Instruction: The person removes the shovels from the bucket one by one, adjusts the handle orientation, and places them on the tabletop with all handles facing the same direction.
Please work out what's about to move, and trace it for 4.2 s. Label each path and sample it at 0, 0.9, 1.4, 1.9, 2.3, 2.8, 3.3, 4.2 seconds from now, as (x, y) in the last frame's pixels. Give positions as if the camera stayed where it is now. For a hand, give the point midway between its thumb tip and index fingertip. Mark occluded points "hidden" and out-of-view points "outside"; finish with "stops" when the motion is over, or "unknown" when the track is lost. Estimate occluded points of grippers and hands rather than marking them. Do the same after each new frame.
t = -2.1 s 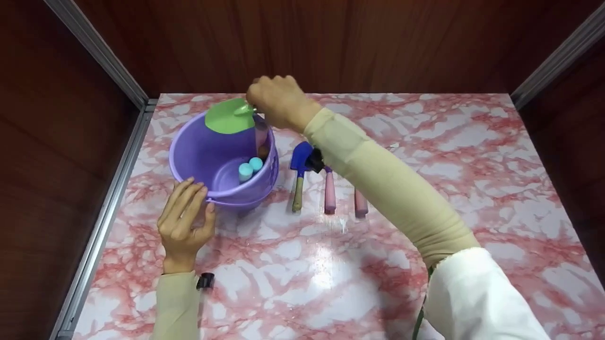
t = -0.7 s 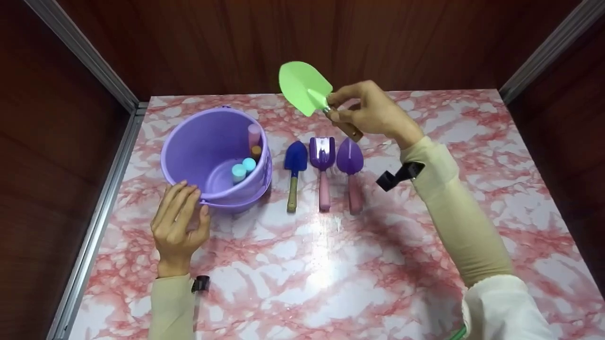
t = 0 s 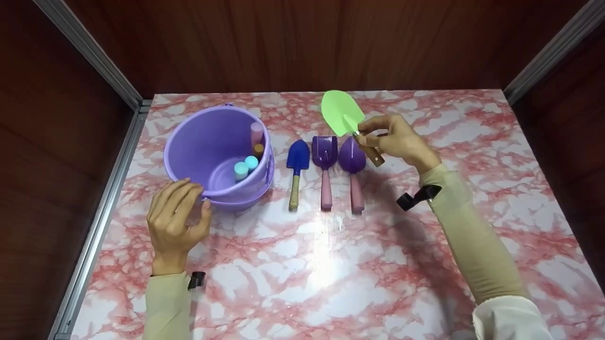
green shovel with wooden handle: (351, 127) (364, 150) (367, 158) (369, 163) (376, 166) (385, 168) stops
right hand: (363, 132) (373, 156) (376, 164) (380, 169) (386, 171) stops

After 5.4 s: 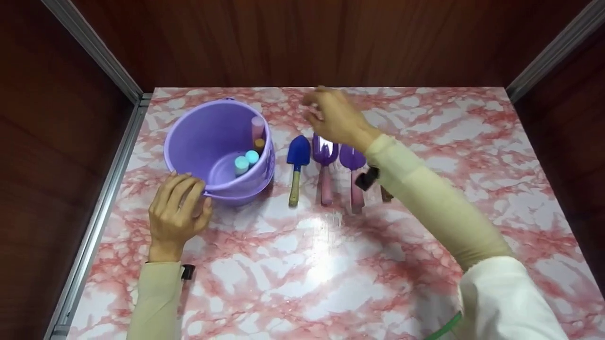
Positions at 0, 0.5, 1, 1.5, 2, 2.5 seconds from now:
purple square shovel with pink handle: (257, 129) hidden hidden hidden (241, 151) (236, 132)
right hand: (306, 108) (248, 131) (249, 129) (242, 137) (237, 129) (238, 109)

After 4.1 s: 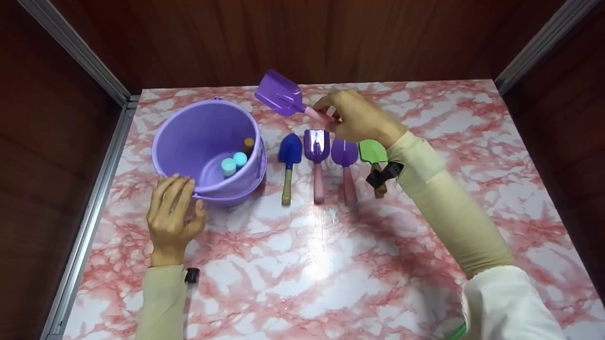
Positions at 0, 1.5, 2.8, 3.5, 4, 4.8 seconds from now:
purple square shovel with pink handle: hidden (380, 123) (398, 150) (396, 153) (398, 153) (392, 143)

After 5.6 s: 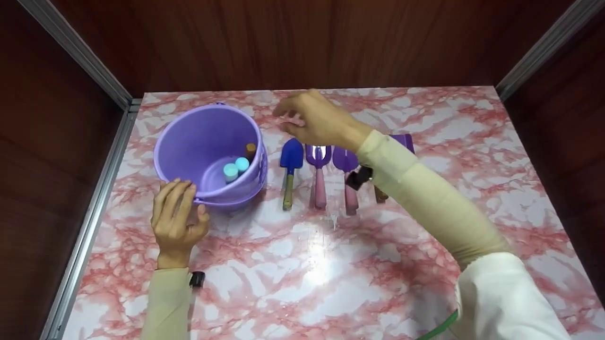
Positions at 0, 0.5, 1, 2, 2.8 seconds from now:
yellow shovel with wooden handle: (251, 150) hidden hidden (232, 153) (239, 113)
right hand: (282, 121) (247, 148) (249, 145) (239, 136) (266, 98)

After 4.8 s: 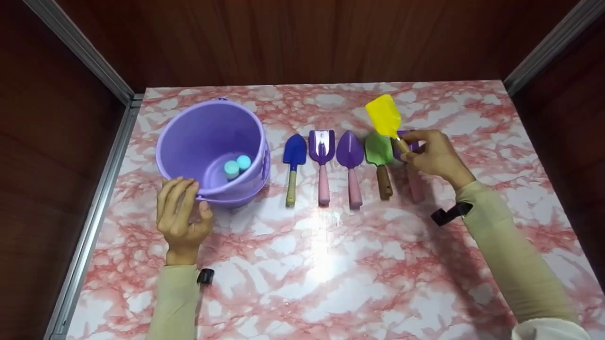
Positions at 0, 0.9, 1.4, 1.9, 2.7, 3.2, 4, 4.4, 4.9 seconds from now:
yellow shovel with wooden handle: (393, 133) (442, 146) (449, 155) (446, 160) stops
right hand: (404, 145) (435, 162) (442, 168) (447, 170) (447, 169) (453, 147) (342, 107) (265, 128) (241, 159)

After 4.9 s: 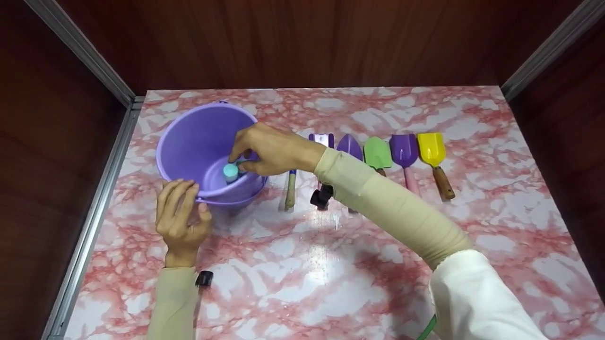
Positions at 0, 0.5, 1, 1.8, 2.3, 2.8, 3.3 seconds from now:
light blue shovel: (231, 173) (237, 170) (232, 167) (229, 174) (226, 179) (231, 156) (231, 144)
light blue shovel: (242, 165) (242, 165) (242, 165) (249, 150) (253, 142) (253, 137) (249, 157)
right hand: (241, 162) (246, 163) (245, 154) (236, 171) (228, 168) (217, 148) (241, 124)

